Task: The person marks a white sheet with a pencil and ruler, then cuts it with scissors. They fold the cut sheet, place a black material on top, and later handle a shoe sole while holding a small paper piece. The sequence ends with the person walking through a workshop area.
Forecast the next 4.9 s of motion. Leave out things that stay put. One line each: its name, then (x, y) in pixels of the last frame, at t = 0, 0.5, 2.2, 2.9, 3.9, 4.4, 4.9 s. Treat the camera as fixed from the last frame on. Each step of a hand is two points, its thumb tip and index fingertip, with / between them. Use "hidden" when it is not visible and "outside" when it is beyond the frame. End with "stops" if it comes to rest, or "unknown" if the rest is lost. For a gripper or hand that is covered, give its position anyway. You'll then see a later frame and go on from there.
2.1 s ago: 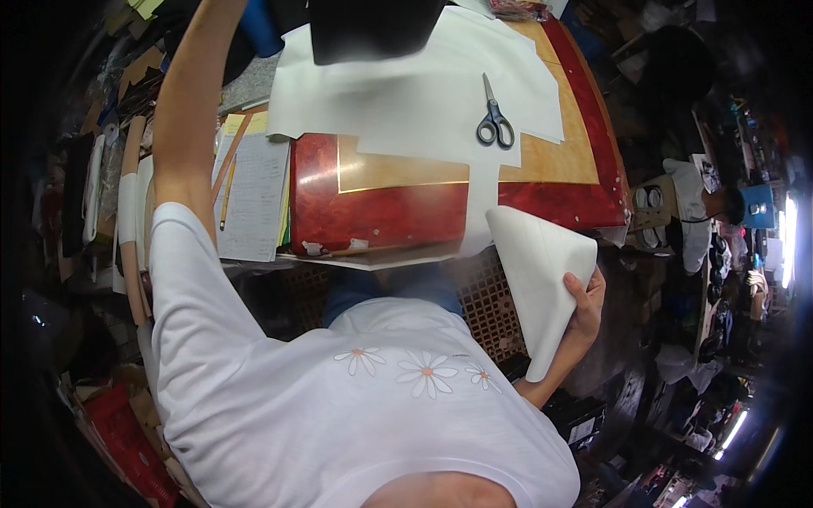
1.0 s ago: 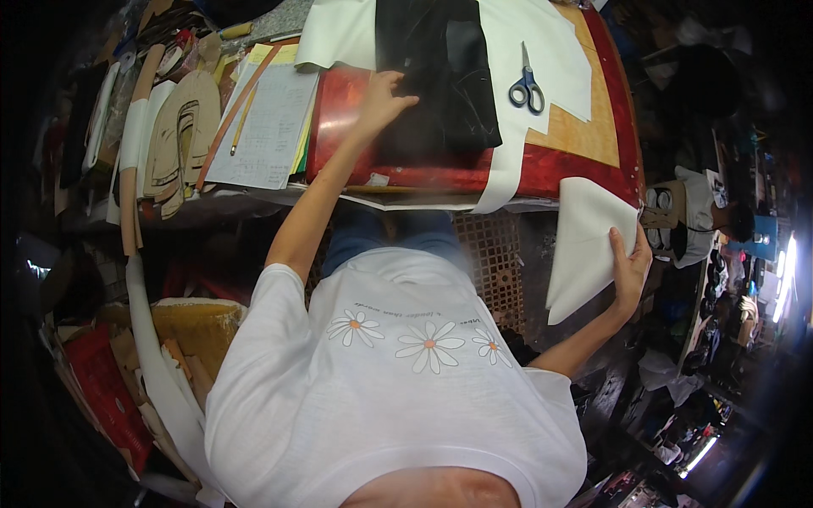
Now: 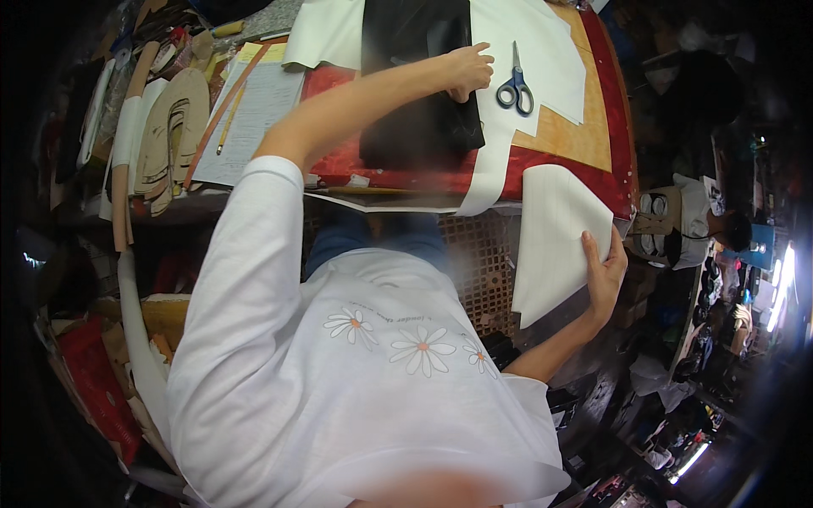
black leather sheet: (417, 108) (414, 150) (410, 188) (421, 114) (420, 117) (436, 127) (412, 242)
small folded white piece: (559, 237) (568, 251) (422, 99) (401, 73) (394, 75) (394, 75) (423, 134)
left hand: (454, 88)/(468, 85) (451, 250)/(456, 241) (447, 182)/(490, 177) (384, 91)/(369, 88) (393, 102)/(369, 86) (414, 155)/(407, 100) (400, 165)/(381, 125)
right hand: (588, 233)/(599, 220) (601, 179)/(612, 154) (487, 131)/(485, 126) (471, 128)/(481, 138) (472, 100)/(475, 102) (463, 145)/(480, 111) (465, 245)/(460, 233)

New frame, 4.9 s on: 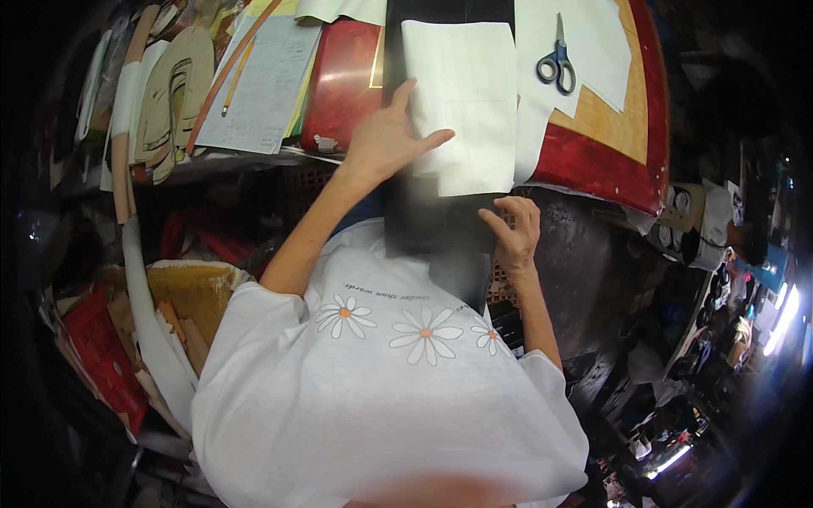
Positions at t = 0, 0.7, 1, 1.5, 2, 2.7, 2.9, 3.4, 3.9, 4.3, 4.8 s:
black leather sheet: (434, 218) (445, 218) (448, 225) (451, 77) (450, 71) outside outside outside outside outside outside
small folded white piece: (461, 108) (461, 103) (459, 108) (427, 33) (426, 34) hidden hidden hidden hidden hidden hidden
left hand: (426, 133)/(407, 87) (395, 130)/(422, 111) (377, 150)/(407, 138) (402, 104)/(382, 121) (378, 106)/(419, 88) (402, 18)/(391, 23) outside/(387, 32) (379, 29)/outside outside outside outside
right hand: (489, 225)/(487, 213) (493, 201)/(495, 192) (493, 205)/(493, 197) (493, 63)/(512, 67) (520, 117)/(501, 87) (526, 28)/(525, 61) (514, 25)/(519, 56) (528, 60)/(507, 17) outside outside outside

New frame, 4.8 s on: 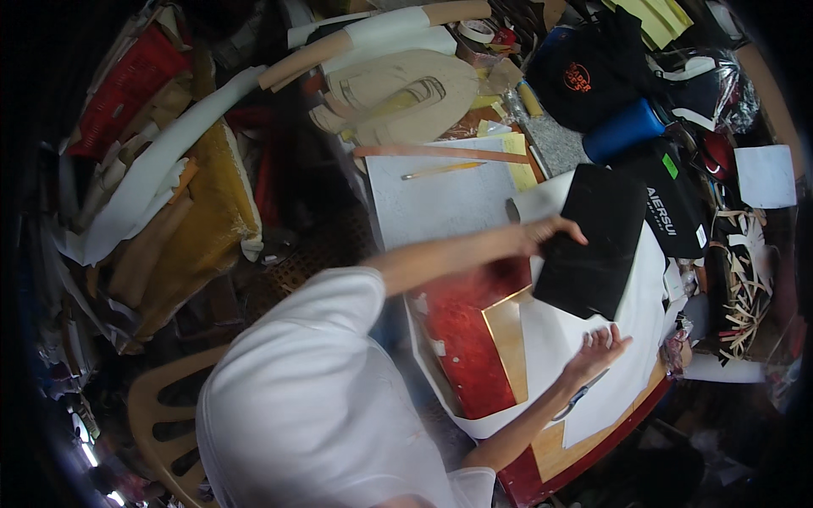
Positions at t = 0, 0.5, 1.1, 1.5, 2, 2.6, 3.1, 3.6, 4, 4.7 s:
black leather sheet: (592, 241) (399, 187) (353, 15) (385, 24) (384, 13) stops
blue-handled scissors: (581, 395) (581, 395) (581, 395) (581, 395) (581, 395) (581, 395) (577, 389) (528, 350) (444, 221) (439, 187)
left hand: (582, 241)/(595, 240) (320, 153)/(388, 167) (337, 22)/(349, 23) (362, 24)/(340, 35) (357, 17)/(334, 29) (357, 19)/(330, 22) (498, 310)/(518, 298) (522, 361)/(527, 337) (467, 210)/(473, 196) (512, 271)/(541, 248)
right hand: (630, 340)/(615, 322) (414, 218)/(433, 201) (386, 212)/(404, 190) (373, 376)/(364, 360) (357, 500)/(355, 469) (542, 357)/(553, 354) (564, 385)/(564, 400) (506, 369)/(513, 368) (518, 392)/(524, 391) (547, 418)/(547, 411)

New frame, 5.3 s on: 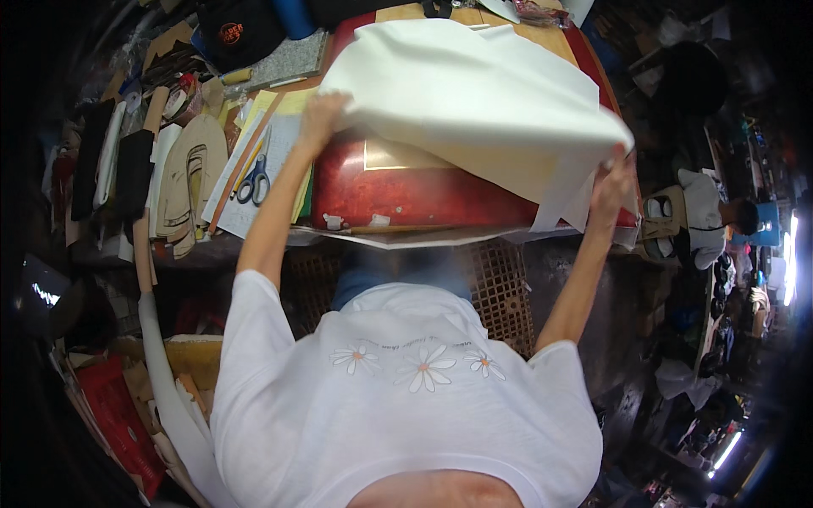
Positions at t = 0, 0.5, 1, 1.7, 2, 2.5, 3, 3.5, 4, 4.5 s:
large white sheet: (470, 102) (496, 115) (448, 143) (443, 133) (445, 135) (474, 156) (454, 141) (437, 138) (437, 138) (424, 142)
left hand: (342, 108)/(348, 99) (305, 67)/(309, 55) (292, 175)/(300, 170) (322, 54)/(315, 60) (349, 45)/(336, 64) (437, 148)/(432, 138) (376, 38)/(371, 22) (324, 80)/(302, 81) (303, 82)/(297, 91) (275, 96)/(271, 94)
right hand: (621, 146)/(618, 136) (675, 137)/(659, 120) (573, 188)/(555, 183) (618, 175)/(623, 173) (607, 166)/(612, 169) (577, 136)/(587, 139) (596, 125)/(601, 131) (580, 137)/(594, 151) (571, 129)/(579, 140) (551, 140)/(561, 147)

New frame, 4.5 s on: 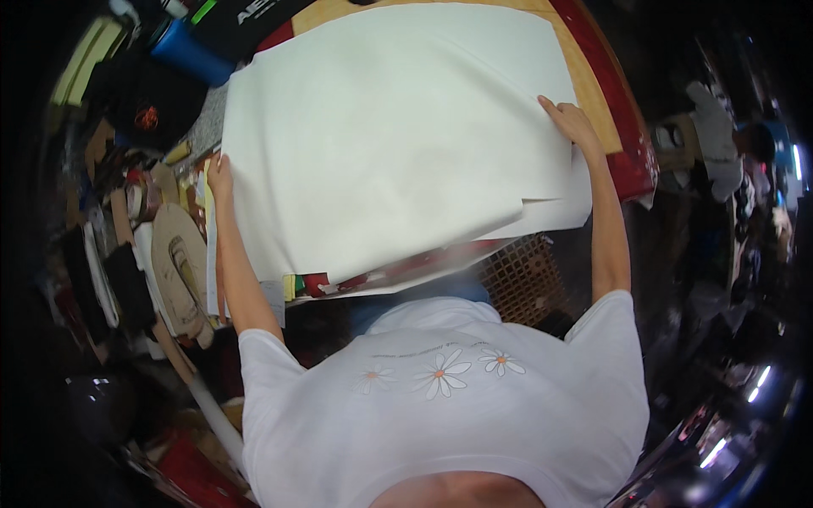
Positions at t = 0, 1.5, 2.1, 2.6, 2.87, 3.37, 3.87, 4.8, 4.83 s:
large white sheet: (400, 140) (405, 136) (407, 151) (416, 157) (415, 152) (414, 157) (412, 161) (417, 157) (417, 157)
left hand: (224, 153)/(220, 151) (229, 139)/(228, 137) (249, 161)/(234, 149) (415, 239)/(428, 210) (401, 173)/(408, 174) (420, 203)/(426, 197) (419, 237)/(418, 205) (244, 188)/(233, 185) (243, 189)/(234, 185)
right hand: (543, 110)/(556, 114) (555, 76)/(559, 53) (566, 78)/(577, 73) (510, 248)/(503, 242) (469, 240)/(473, 221) (490, 264)/(499, 250) (553, 177)/(537, 147) (589, 193)/(590, 178) (594, 194)/(595, 180)

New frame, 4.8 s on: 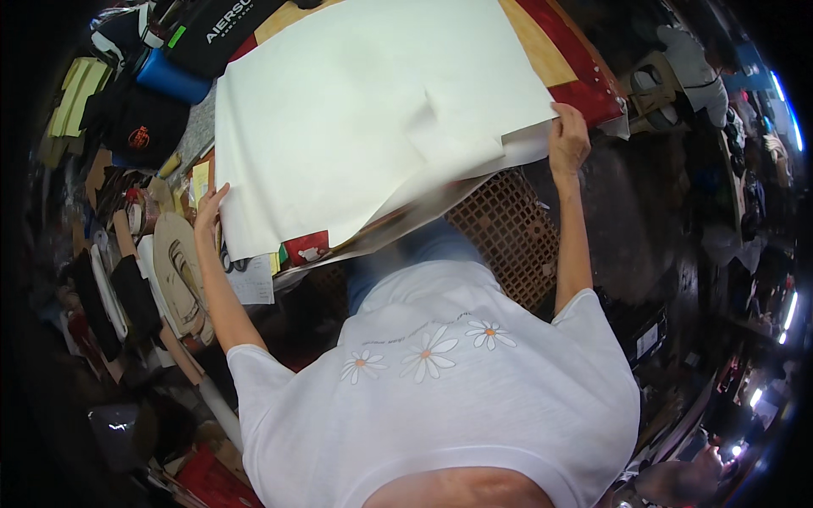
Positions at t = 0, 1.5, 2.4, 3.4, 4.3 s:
large white sheet: (375, 121) (445, 91) (390, 123) (391, 117) (379, 111)
left hand: (229, 185)/(222, 186) (346, 86)/(319, 65) (440, 195)/(442, 169) (309, 121)/(305, 127) (314, 99)/(307, 98)
right hand: (557, 124)/(554, 109) (543, 117)/(550, 98) (440, 26)/(441, 4) (486, 60)/(501, 51) (413, 76)/(426, 49)

